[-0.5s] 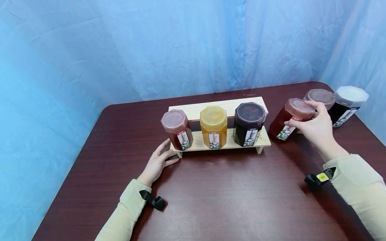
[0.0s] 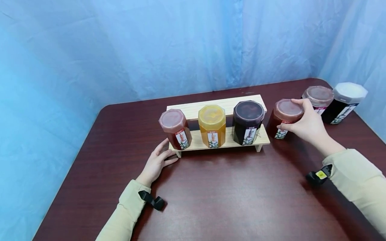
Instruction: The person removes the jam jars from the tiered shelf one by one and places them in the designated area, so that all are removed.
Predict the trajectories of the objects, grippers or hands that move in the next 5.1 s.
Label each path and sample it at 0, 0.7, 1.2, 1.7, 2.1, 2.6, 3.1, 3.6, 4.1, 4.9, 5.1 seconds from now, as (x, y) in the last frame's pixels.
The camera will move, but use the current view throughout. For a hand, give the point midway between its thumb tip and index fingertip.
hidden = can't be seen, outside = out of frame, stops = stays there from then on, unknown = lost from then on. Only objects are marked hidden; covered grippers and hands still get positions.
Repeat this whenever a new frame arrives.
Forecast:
red jam jar: (284, 118) (284, 119) (284, 117) (282, 112) stops
right hand: (289, 112) (290, 114) (291, 112) (290, 106) (290, 105) (290, 106) (291, 107) (294, 111) (291, 114) (282, 120) (279, 123)

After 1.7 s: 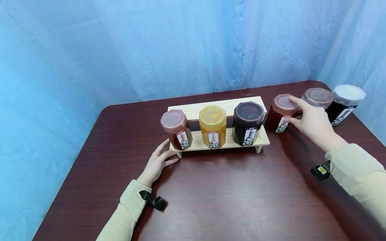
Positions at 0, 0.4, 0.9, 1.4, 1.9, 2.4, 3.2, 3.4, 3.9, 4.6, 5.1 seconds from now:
right hand: (290, 107) (289, 106) (289, 107) (291, 108) (293, 113) (291, 115) (281, 121) (279, 124) (272, 124) (262, 124) (258, 124)

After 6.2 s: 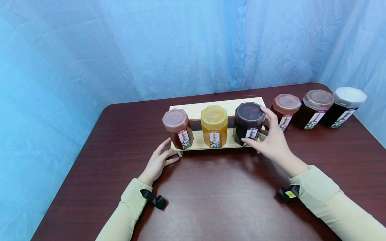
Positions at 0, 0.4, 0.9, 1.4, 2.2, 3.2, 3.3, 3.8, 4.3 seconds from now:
dark purple jam jar: (249, 125) (248, 124) (249, 124) (249, 124) (269, 125) (305, 130) (308, 131) (318, 135) (328, 137)
right hand: (255, 125) (255, 123) (254, 123) (255, 123) (276, 125) (313, 131) (315, 132) (325, 133) (335, 133)

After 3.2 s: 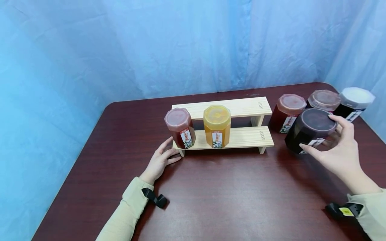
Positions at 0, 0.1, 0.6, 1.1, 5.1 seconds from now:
dark purple jam jar: (310, 131) (312, 132) (323, 136) (333, 138) hidden
right hand: (318, 132) (320, 133) (330, 134) (340, 135) unknown

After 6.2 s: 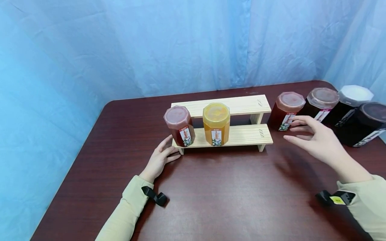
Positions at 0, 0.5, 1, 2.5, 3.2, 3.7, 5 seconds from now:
right hand: (290, 129) (267, 126) (252, 122) (226, 123) (222, 125) (219, 125) (219, 124)

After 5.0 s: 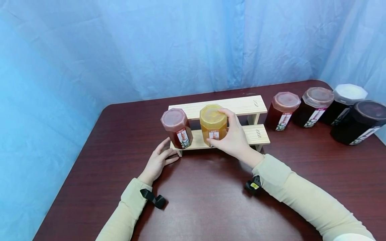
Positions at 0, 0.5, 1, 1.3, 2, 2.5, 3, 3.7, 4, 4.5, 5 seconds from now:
yellow jam jar: (213, 125) (215, 125) (221, 123) (228, 126) (244, 129) (260, 129) (274, 128) (297, 127) (305, 128) (316, 131) (323, 132)
right hand: (216, 125) (217, 125) (224, 124) (230, 126) (247, 129) (264, 129) (278, 128) (301, 125) (311, 125) (319, 126) (327, 127)

